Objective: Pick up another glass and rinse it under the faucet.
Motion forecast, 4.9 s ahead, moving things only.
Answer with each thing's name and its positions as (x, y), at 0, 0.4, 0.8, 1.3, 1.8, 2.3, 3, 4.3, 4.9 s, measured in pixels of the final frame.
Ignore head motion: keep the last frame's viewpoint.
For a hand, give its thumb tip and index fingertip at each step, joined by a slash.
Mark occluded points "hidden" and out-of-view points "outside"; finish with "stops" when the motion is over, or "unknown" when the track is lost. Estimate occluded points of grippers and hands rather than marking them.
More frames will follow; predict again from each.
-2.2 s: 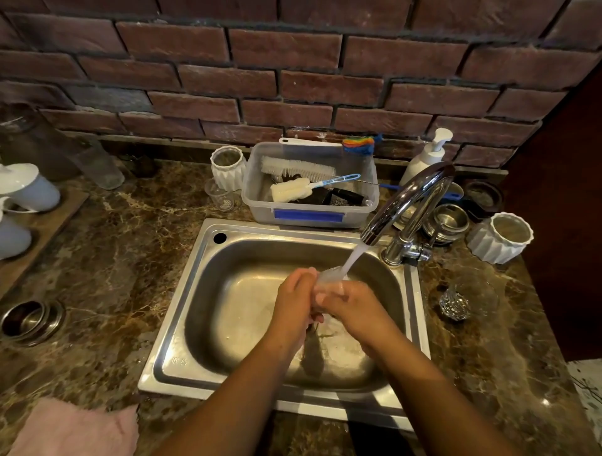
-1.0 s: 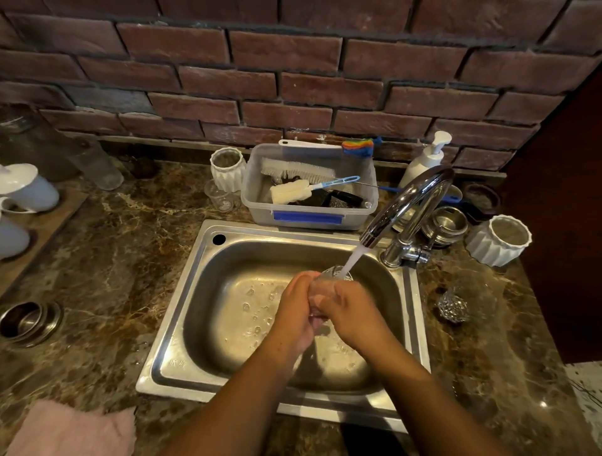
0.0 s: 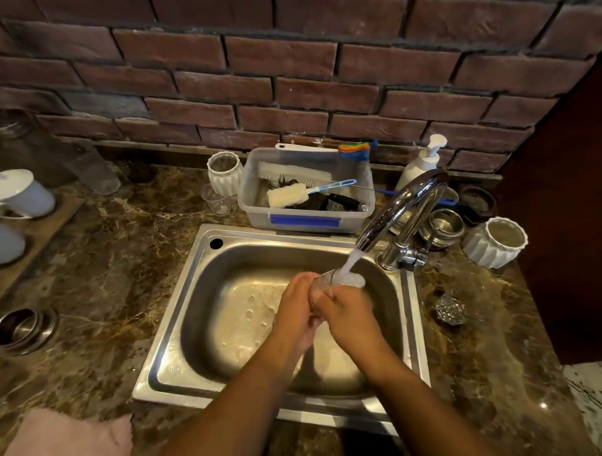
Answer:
clear drinking glass: (327, 287) (324, 286) (325, 286) (323, 286) (326, 285) (328, 288) (329, 281) (337, 300) (332, 304)
left hand: (315, 278)/(326, 284) (313, 274)/(323, 280) (323, 277)/(331, 290) (318, 277)/(325, 288) (320, 276)/(325, 288) (322, 276)/(326, 289) (318, 267)/(327, 277) (330, 267)/(363, 291) (331, 271)/(349, 294)
right hand: (316, 292)/(310, 309) (312, 301)/(303, 307) (311, 317)/(303, 310) (310, 316)/(301, 315) (309, 311)/(300, 310) (308, 307)/(298, 309) (313, 304)/(306, 305) (332, 255)/(331, 261) (328, 255)/(325, 272)

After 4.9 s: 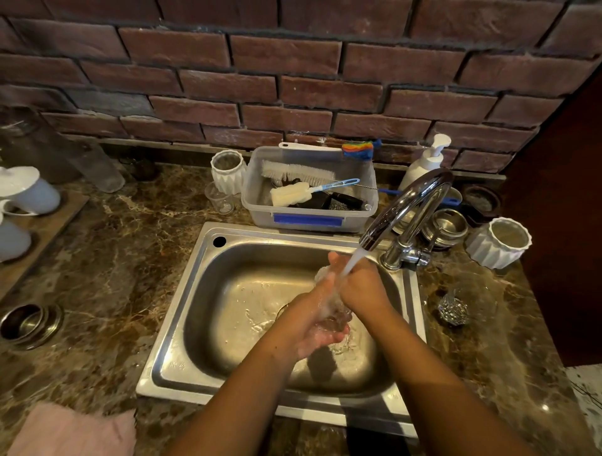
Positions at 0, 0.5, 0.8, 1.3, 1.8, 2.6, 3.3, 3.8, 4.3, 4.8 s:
clear drinking glass: (335, 303) (336, 306) (328, 294) (327, 294) (327, 288) (336, 295) (332, 289) (339, 295) stops
left hand: (334, 269)/(351, 293) (333, 265)/(351, 287) (316, 270)/(345, 291) (316, 270)/(351, 289) (321, 264)/(353, 291) (331, 267)/(356, 288) (323, 264)/(354, 290) (329, 262)/(357, 289) (336, 262)/(355, 289) (336, 264)/(347, 284)
right hand: (331, 254)/(328, 271) (315, 264)/(326, 279) (331, 254)/(331, 274) (328, 257)/(328, 277) (333, 250)/(333, 271) (337, 242)/(330, 261) (337, 245)/(335, 265) (337, 245)/(335, 264) (332, 250)/(332, 266) (335, 243)/(334, 267)

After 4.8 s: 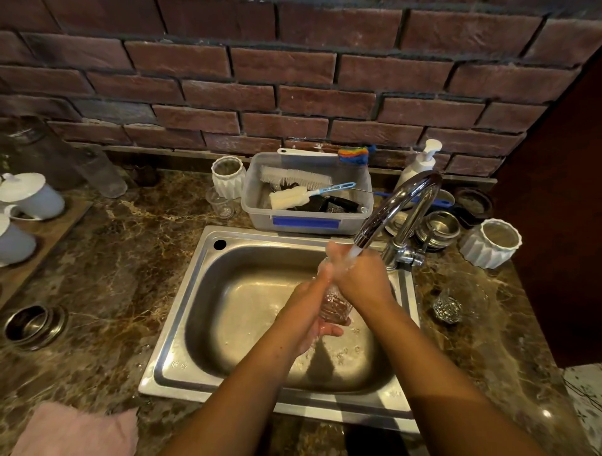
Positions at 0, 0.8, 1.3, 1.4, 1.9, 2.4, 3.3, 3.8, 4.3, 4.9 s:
clear drinking glass: (335, 296) (329, 287) (333, 290) (332, 289) (332, 282) (339, 278) (338, 292) (329, 311) (320, 346) (318, 368)
left hand: (332, 262)/(344, 282) (320, 262)/(352, 282) (320, 268)/(351, 285) (317, 268)/(345, 283) (319, 268)/(349, 275) (315, 258)/(341, 270) (314, 265)/(330, 272) (316, 275)/(328, 275) (304, 321)/(323, 332) (305, 337)/(325, 355)
right hand: (332, 242)/(331, 266) (331, 247)/(330, 267) (333, 249)/(340, 273) (330, 255)/(332, 274) (319, 306)/(355, 246) (322, 297)/(350, 252) (322, 314)/(341, 268) (318, 321)/(327, 286) (321, 335)/(315, 333) (318, 358)/(310, 357)

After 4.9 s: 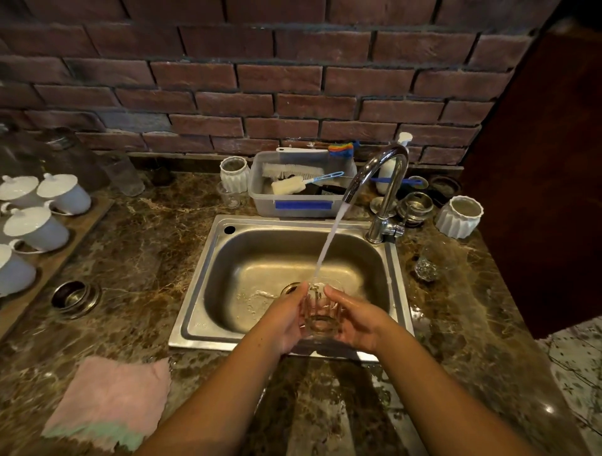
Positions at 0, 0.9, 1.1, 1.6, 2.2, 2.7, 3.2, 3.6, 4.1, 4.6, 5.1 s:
clear drinking glass: (320, 309) (438, 308) (438, 307) (448, 304) (445, 302) (442, 301) stops
left hand: (307, 282)/(324, 298) (437, 332)/(434, 312) (443, 331)/(435, 317) (445, 327)/(431, 297) (444, 334)/(422, 295) (443, 335)/(421, 295) (427, 359)/(405, 314) (373, 383)/(363, 344) (263, 406)/(252, 363) (249, 419)/(234, 377) (352, 365)/(333, 326)
right hand: (319, 291)/(312, 300) (438, 324)/(446, 290) (441, 323)/(449, 287) (450, 324)/(454, 283) (444, 321)/(452, 281) (442, 320)/(451, 281) (434, 345)/(453, 313) (395, 371)/(400, 341) (286, 388)/(288, 350) (257, 360)/(258, 330) (361, 308)/(365, 286)

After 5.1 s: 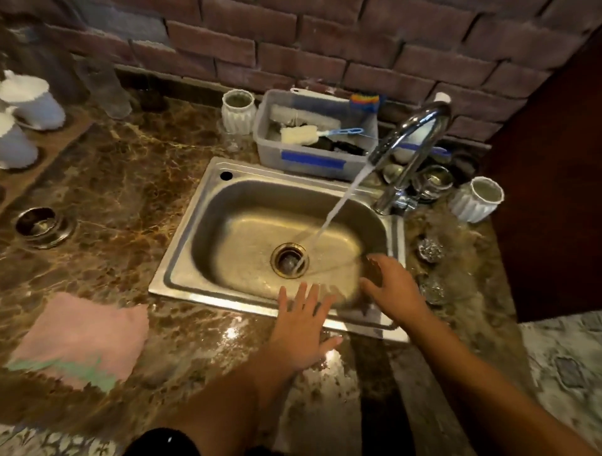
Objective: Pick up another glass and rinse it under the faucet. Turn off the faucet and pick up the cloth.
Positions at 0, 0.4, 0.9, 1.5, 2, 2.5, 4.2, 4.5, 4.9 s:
pink and green cloth: (83, 340) (83, 340) (83, 340) (83, 340) (83, 340) (83, 340) (201, 174) (293, 233) (399, 280)
left hand: (340, 336)/(326, 294) (349, 330)/(326, 304) (345, 328)/(321, 304) (347, 327)/(321, 306) (328, 326)/(317, 306) (156, 335)/(158, 298) outside (304, 116)/(297, 108) (404, 188)/(396, 180)
right hand: (361, 282)/(368, 260) (392, 208)/(409, 202) (405, 186)/(427, 185) (403, 188)/(424, 182) (341, 235)/(338, 237) (163, 312)/(166, 308) unknown

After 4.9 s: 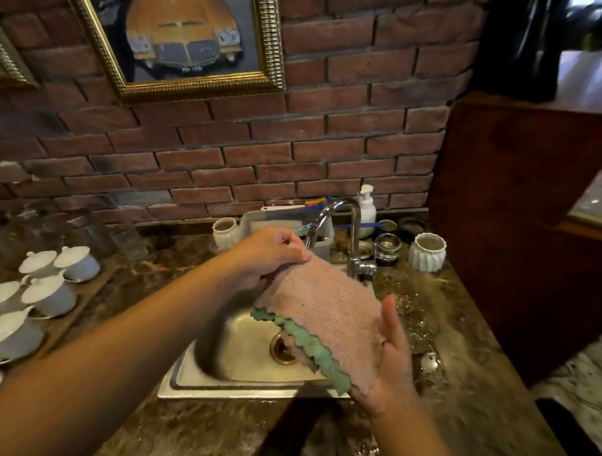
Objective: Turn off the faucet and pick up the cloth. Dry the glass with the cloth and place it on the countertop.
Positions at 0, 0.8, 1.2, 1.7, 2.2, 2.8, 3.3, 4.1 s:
clear drinking glass: (419, 336) (419, 336) (422, 334) (417, 330) (412, 313) (337, 302) (305, 289) (298, 275)
pink and green cloth: (325, 320) (475, 404) (496, 405) (493, 399) (456, 318) (352, 344) (344, 309) (328, 306)
left hand: (310, 257)/(308, 253) (422, 318)/(422, 308) (431, 351)/(436, 312) (431, 348)/(431, 315) (435, 321)/(431, 286) (322, 310)/(360, 265) (306, 271)/(318, 256) (300, 267)/(319, 237)
right hand: (408, 260)/(353, 264) (500, 380)/(461, 384) (553, 385)/(491, 376) (529, 376)/(501, 374) (443, 322)/(436, 282) (364, 271)/(321, 282) (305, 288)/(316, 270) (298, 275)/(285, 269)

